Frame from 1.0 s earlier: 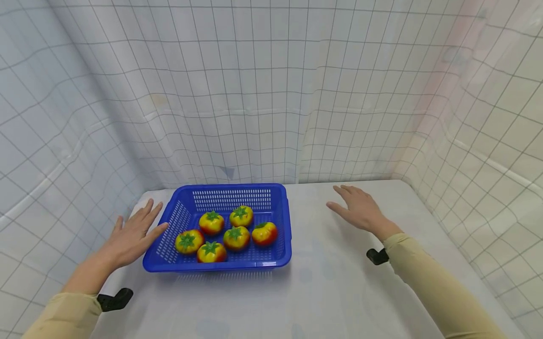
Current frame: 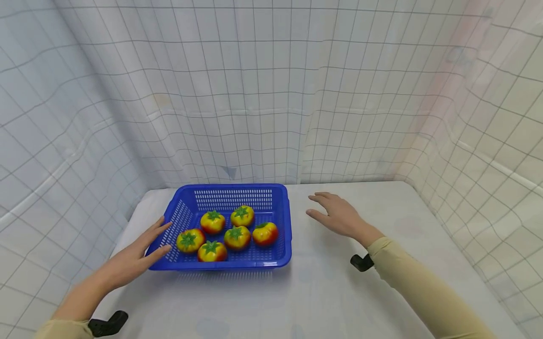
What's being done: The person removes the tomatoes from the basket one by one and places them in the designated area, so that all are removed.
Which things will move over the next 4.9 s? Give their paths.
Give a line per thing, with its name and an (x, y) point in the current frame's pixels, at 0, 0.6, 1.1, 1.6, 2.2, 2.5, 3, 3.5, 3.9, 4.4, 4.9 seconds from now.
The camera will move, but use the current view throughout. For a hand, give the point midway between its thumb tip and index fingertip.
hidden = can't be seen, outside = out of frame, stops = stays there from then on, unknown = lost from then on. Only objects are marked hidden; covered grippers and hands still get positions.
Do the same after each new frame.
left hand: (162, 234) (158, 245) (155, 256) (154, 260) (154, 263) stops
right hand: (299, 204) (282, 203) (258, 204) (242, 202) (232, 204) (233, 205) (235, 208) (233, 213) stops

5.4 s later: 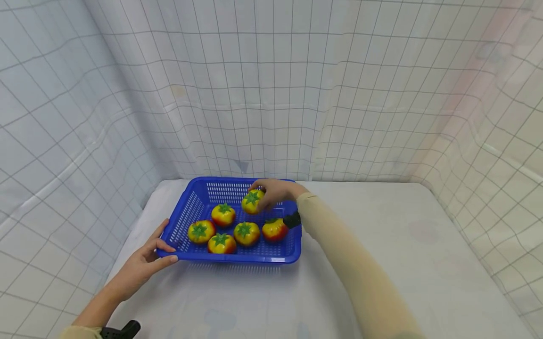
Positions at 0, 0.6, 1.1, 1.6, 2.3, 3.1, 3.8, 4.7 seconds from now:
yellow-red tomato: (253, 202) (270, 190) (303, 183) (327, 187) (341, 201) (344, 214) stops
right hand: (244, 202) (261, 187) (295, 181) (320, 185) (337, 200) (338, 213) stops

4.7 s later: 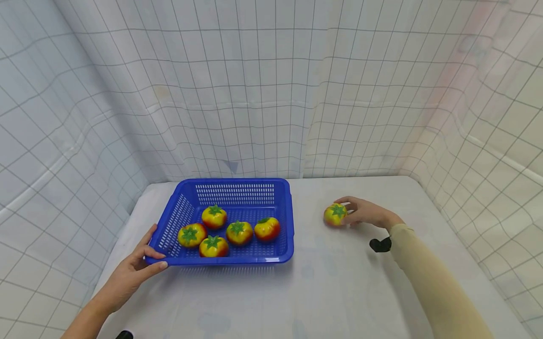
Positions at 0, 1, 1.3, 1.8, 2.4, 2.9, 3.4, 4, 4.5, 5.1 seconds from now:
right hand: (329, 213) (333, 209) (336, 206) (335, 192) (311, 184) (284, 188) (252, 199) (231, 213) (227, 219) (230, 226)

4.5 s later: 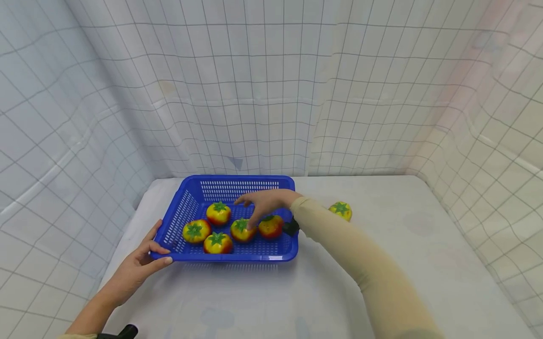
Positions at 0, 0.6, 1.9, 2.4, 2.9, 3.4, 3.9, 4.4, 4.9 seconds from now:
yellow-red tomato: (243, 231) (243, 231) (243, 230) (243, 230) (241, 221) (252, 205) (282, 194) (311, 191) (335, 192)
right hand: (232, 217) (234, 223) (234, 229) (234, 229) (232, 220) (243, 205) (274, 193) (302, 189) (327, 191)

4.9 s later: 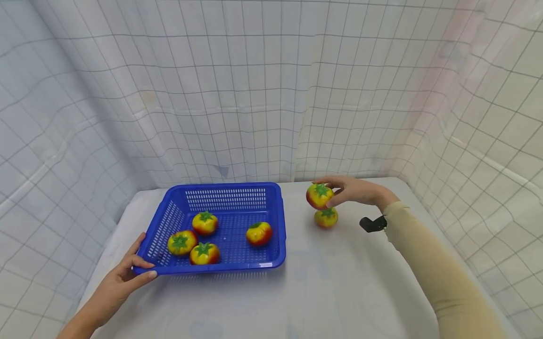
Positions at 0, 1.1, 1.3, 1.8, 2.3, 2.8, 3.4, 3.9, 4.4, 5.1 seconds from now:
yellow-red tomato: (320, 196) (344, 201) (349, 204) (355, 212) (356, 216) stops
right hand: (312, 194) (339, 201) (342, 203) (348, 212) (349, 215) (349, 215) (349, 215) (351, 215) (361, 206) (350, 196)

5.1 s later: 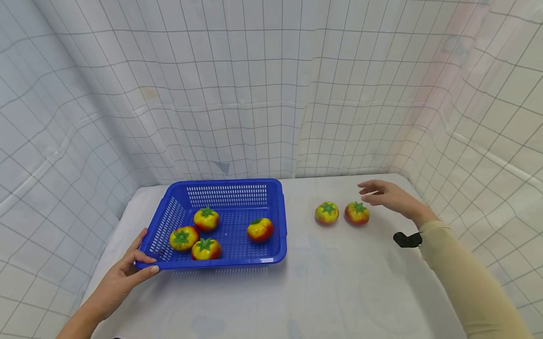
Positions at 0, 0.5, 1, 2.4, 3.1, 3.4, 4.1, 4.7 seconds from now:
right hand: (351, 193) (328, 190) (288, 193) (210, 208) (201, 211) (199, 213) stops

